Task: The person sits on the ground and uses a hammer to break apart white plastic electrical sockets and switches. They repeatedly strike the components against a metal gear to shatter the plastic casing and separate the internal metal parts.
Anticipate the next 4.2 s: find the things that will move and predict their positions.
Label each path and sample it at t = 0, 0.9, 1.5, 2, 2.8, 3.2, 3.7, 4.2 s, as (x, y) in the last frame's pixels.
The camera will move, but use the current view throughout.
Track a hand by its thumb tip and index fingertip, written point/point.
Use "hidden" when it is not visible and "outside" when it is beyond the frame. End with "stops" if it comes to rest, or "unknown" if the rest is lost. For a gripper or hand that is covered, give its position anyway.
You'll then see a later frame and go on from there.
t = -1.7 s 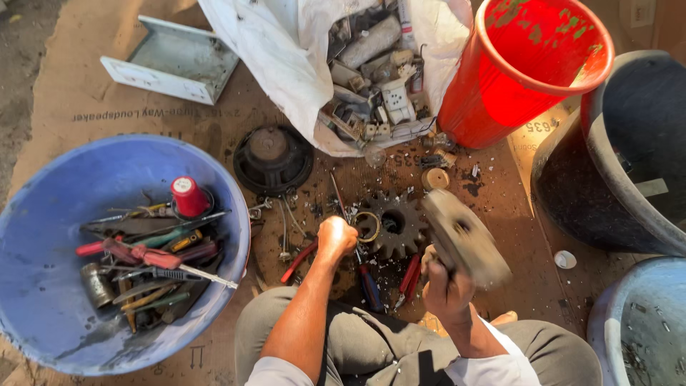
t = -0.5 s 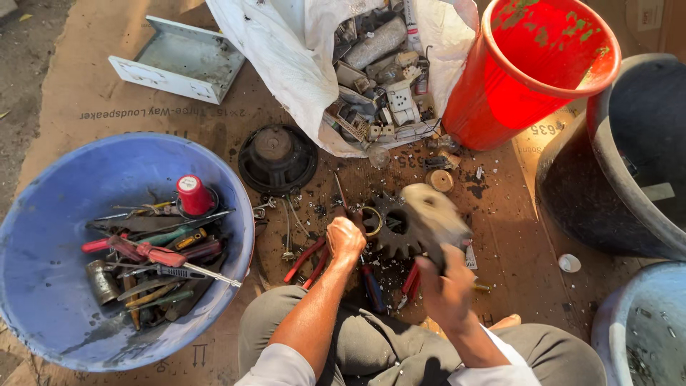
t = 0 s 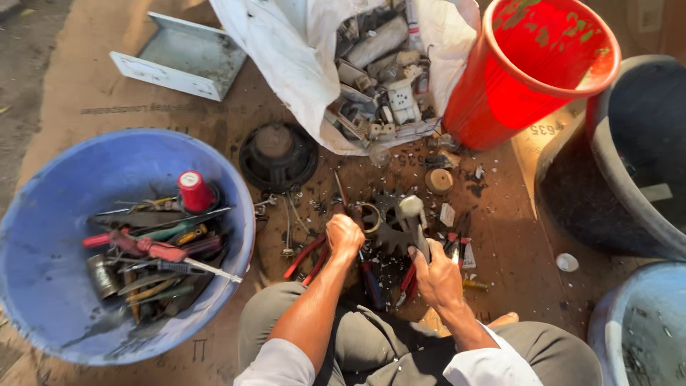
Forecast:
hammer with steel head: (417, 231) (404, 236) (403, 242) (405, 241) (413, 237) (433, 224) (418, 228) (416, 230)
brass-coloured ring fitting: (367, 218) (367, 225) (370, 231) (370, 231) (372, 228) (372, 229) (363, 215) (365, 217)
left hand: (354, 224)/(348, 232) (350, 235)/(351, 243) (357, 240)/(355, 247) (352, 232)/(354, 244) (354, 234)/(353, 235) (356, 235)/(354, 237) (350, 226)/(349, 232) (350, 236)/(347, 241)
right hand: (412, 253)/(421, 246) (396, 250)/(411, 239) (406, 261)/(415, 263) (400, 260)/(413, 253) (402, 252)/(412, 241) (417, 249)/(427, 244) (418, 255)/(421, 251) (413, 256)/(415, 254)

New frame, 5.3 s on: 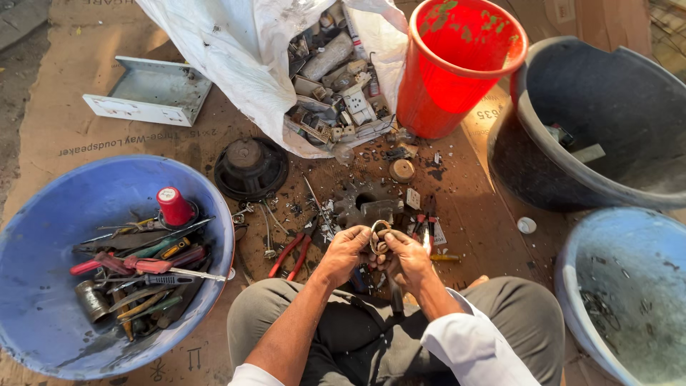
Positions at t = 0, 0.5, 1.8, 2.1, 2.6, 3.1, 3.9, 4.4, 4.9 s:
brass-coloured ring fitting: (381, 236) (380, 243) (375, 237) (452, 203) (580, 146) stops
small white square socket with black back: (413, 198) (413, 198) (413, 198) (413, 198) (416, 190) (396, 216) (376, 241) (382, 224) (378, 222)
left hand: (369, 227)/(378, 236) (367, 234)/(374, 247) (357, 226)/(362, 226) (346, 236)/(344, 239) (362, 223)/(350, 214) (363, 214)/(380, 212) (358, 222)/(383, 224) (374, 230)/(372, 213) (370, 226)/(369, 215)
right hand: (389, 233)/(379, 233) (400, 231)/(388, 241) (381, 222)/(376, 228) (508, 139)/(497, 146) (423, 199)/(425, 191) (401, 233)/(395, 201) (380, 259)/(381, 222) (389, 238)/(384, 215) (386, 233)/(382, 217)

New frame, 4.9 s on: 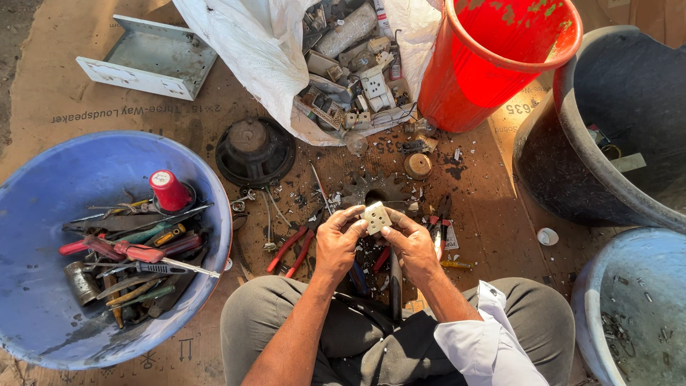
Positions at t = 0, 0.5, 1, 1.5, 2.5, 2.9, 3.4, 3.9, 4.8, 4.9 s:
hammer with steel head: (396, 255) (396, 255) (394, 240) (413, 211) (386, 217) (435, 224) (452, 221) (419, 216) (406, 268) (406, 268)
small white square socket with black back: (375, 218) (367, 213) (362, 206) (364, 198) (359, 203) (361, 202) (358, 203) (355, 197) (383, 238) (381, 237)
left hand: (365, 221)/(366, 209) (369, 221)/(364, 199) (365, 223)/(354, 190) (367, 211)/(353, 182) (367, 217)/(354, 191) (364, 218)/(352, 190) (365, 217)/(352, 191) (350, 215)/(349, 200) (379, 253)/(389, 222) (371, 256)/(380, 216)
right hand: (384, 229)/(380, 211) (389, 235)/(397, 210) (387, 234)/(386, 244) (403, 231)/(410, 232) (390, 226)/(403, 219) (402, 231)/(408, 227) (409, 227)/(415, 220) (405, 230)/(408, 240) (381, 247)/(388, 219) (378, 247)/(383, 221)

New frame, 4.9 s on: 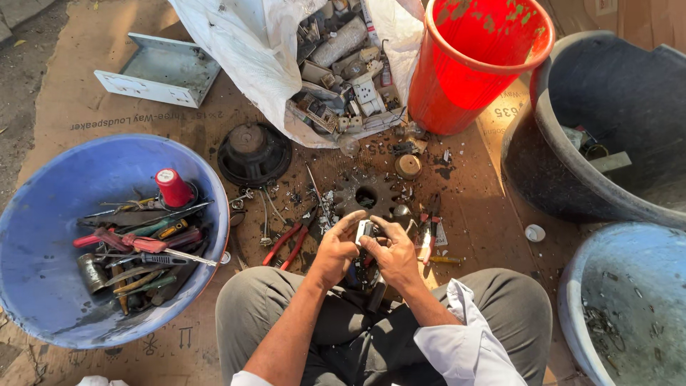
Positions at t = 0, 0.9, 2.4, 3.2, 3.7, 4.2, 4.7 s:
left hand: (356, 249)/(365, 213) (354, 226)/(363, 240) (338, 212)/(352, 210) (346, 215)/(365, 203) (350, 216)/(370, 213) (364, 220)/(375, 215) (364, 222)/(375, 218)
right hand: (361, 240)/(368, 217) (365, 239)/(370, 228) (393, 223)/(376, 208) (360, 238)/(360, 225) (364, 248)/(374, 219) (376, 238)/(379, 212) (368, 242)/(374, 213)

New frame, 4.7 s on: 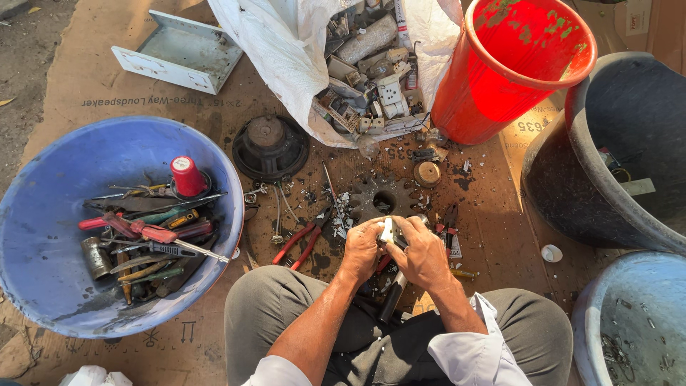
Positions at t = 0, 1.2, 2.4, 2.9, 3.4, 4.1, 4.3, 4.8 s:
long screwdriver with blue handle: (344, 223) (344, 223) (344, 223) (344, 223) (344, 223) (344, 223) (344, 223) (330, 216)
handful of small metal contacts: hidden hidden (363, 241) (395, 260) hidden hidden hidden hidden
left hand: (379, 224)/(391, 221) (383, 219)/(389, 217) (328, 199)/(384, 198) (384, 241)/(411, 238) (305, 191)/(315, 195) (329, 202)/(322, 200) (315, 199)/(313, 202) (332, 217)/(329, 217)
right hand: (386, 246)/(394, 216) (415, 218)/(400, 213) outside/(575, 375) (399, 241)/(388, 235) (465, 300)/(462, 283) (434, 256)/(436, 240) (349, 270)/(362, 254) (336, 256)/(335, 242)

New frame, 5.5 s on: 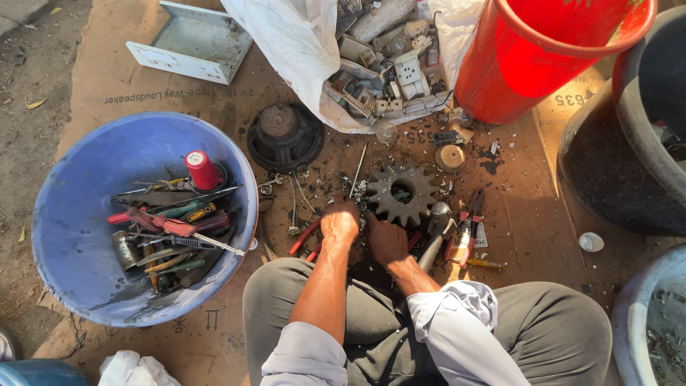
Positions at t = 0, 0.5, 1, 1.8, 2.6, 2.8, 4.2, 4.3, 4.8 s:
small flat grey block: hidden (385, 253) hidden hidden (385, 234) hidden (522, 312) (599, 373) (649, 322)
left hand: (349, 211)/(347, 210) (349, 193)/(349, 197) (360, 220)/(360, 221) (342, 187)/(344, 191) (348, 192)/(350, 186) (354, 211)/(352, 213) (323, 197)/(326, 196) (334, 198)/(338, 198) (361, 198)/(359, 206)
right hand: (374, 227)/(372, 222) (390, 237)/(383, 234) (372, 231)/(375, 226) (364, 236)/(369, 226) (378, 239)/(382, 231) (382, 251)/(388, 244) (535, 299)/(522, 294) (608, 362)/(588, 353) (630, 347)/(627, 335)

